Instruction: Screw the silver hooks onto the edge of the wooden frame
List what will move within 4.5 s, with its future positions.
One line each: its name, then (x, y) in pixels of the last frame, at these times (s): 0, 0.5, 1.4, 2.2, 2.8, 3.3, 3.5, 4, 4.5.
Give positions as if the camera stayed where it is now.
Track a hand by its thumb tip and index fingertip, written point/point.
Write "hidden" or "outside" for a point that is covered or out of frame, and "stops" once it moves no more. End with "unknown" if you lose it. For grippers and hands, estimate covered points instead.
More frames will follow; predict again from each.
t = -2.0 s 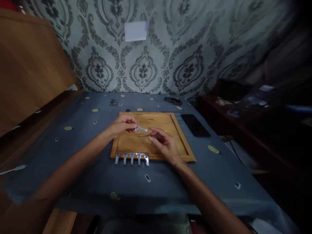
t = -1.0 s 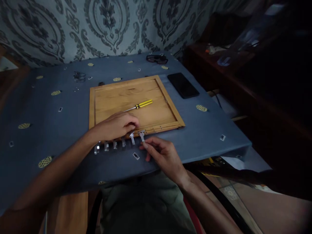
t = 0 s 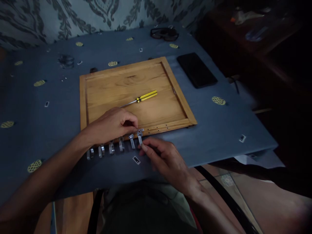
left hand: (135, 129)/(133, 134) (137, 129)/(132, 135) (138, 128)/(133, 135) (140, 127)/(134, 135) (138, 127)/(131, 134) (139, 126)/(127, 132) (140, 125)/(129, 132) (139, 126)/(128, 133) (131, 121)/(131, 128)
right hand: (141, 145)/(140, 153) (140, 144)/(142, 155) (142, 144)/(141, 155) (143, 145)/(141, 154) (150, 141)/(142, 139) (155, 142)/(141, 135) (157, 143)/(143, 135) (159, 142)/(143, 135) (157, 141)/(142, 136)

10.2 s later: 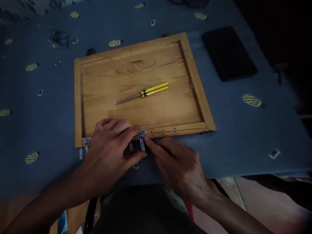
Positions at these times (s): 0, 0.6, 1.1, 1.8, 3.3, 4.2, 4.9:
left hand: (141, 145)/(139, 139) (142, 144)/(139, 136) (140, 145)/(139, 137) (140, 144)/(139, 136) (143, 147)/(139, 134) (140, 150)/(139, 129) (140, 147)/(139, 134)

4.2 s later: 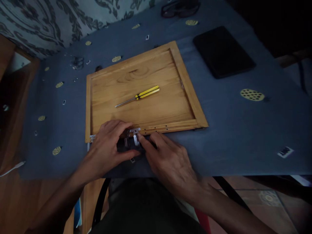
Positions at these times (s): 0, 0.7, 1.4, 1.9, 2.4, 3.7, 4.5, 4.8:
left hand: (137, 145)/(135, 127) (136, 143)/(134, 131) (138, 144)/(137, 131) (137, 145)/(136, 130) (139, 143)/(136, 131) (139, 144)/(137, 133) (146, 146)/(138, 133) (147, 144)/(137, 136)
right hand: (152, 144)/(139, 136) (151, 142)/(138, 136) (149, 142)/(138, 136) (152, 144)/(141, 133) (150, 145)/(139, 136) (149, 143)/(138, 136) (96, 104)/(100, 96) (78, 91)/(79, 83)

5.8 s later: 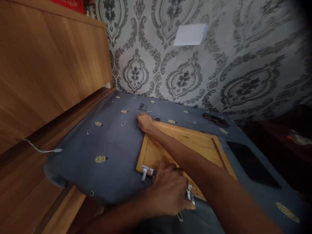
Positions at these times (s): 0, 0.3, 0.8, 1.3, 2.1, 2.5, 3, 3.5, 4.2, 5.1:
silver metal hook: (191, 194) (190, 194) (188, 193) stops
small silver screw: hidden hidden hidden hidden (205, 185) (204, 190) (203, 191) (205, 191) hidden hidden
left hand: (196, 210)/(184, 191) (193, 210)/(184, 187) (192, 207)/(185, 192) (186, 202)/(182, 193) (184, 200)/(184, 191) (181, 199)/(186, 191) (180, 197)/(183, 192) (182, 197)/(184, 191) (182, 198)/(185, 192) (186, 203)/(184, 194)
right hand: (133, 125)/(135, 120) (124, 135)/(125, 129) (162, 137)/(160, 131) (205, 167)/(199, 159) (198, 184)/(193, 179) (194, 188)/(192, 188) (193, 190)/(188, 190) (194, 188)/(190, 188) (194, 189)/(188, 191) (193, 193)/(190, 185)

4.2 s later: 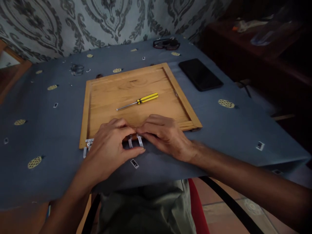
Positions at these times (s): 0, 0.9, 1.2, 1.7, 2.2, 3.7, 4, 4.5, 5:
yellow-handled screwdriver: (139, 101) (139, 101) (139, 101) (139, 101) (139, 101) (139, 101) (139, 101) (151, 100) (139, 135)
left hand: (138, 145)/(139, 139) (143, 147)/(138, 141) (143, 147)/(138, 141) (143, 147)/(137, 142) (140, 152)/(135, 136) (141, 147)/(136, 142) stops
right hand: (140, 132)/(139, 137) (140, 136)/(138, 131) (142, 137)/(138, 136) (140, 139)/(137, 137) (139, 140)/(137, 137) (142, 130)/(140, 131) (151, 101)/(142, 95) (161, 82)/(164, 86) unknown

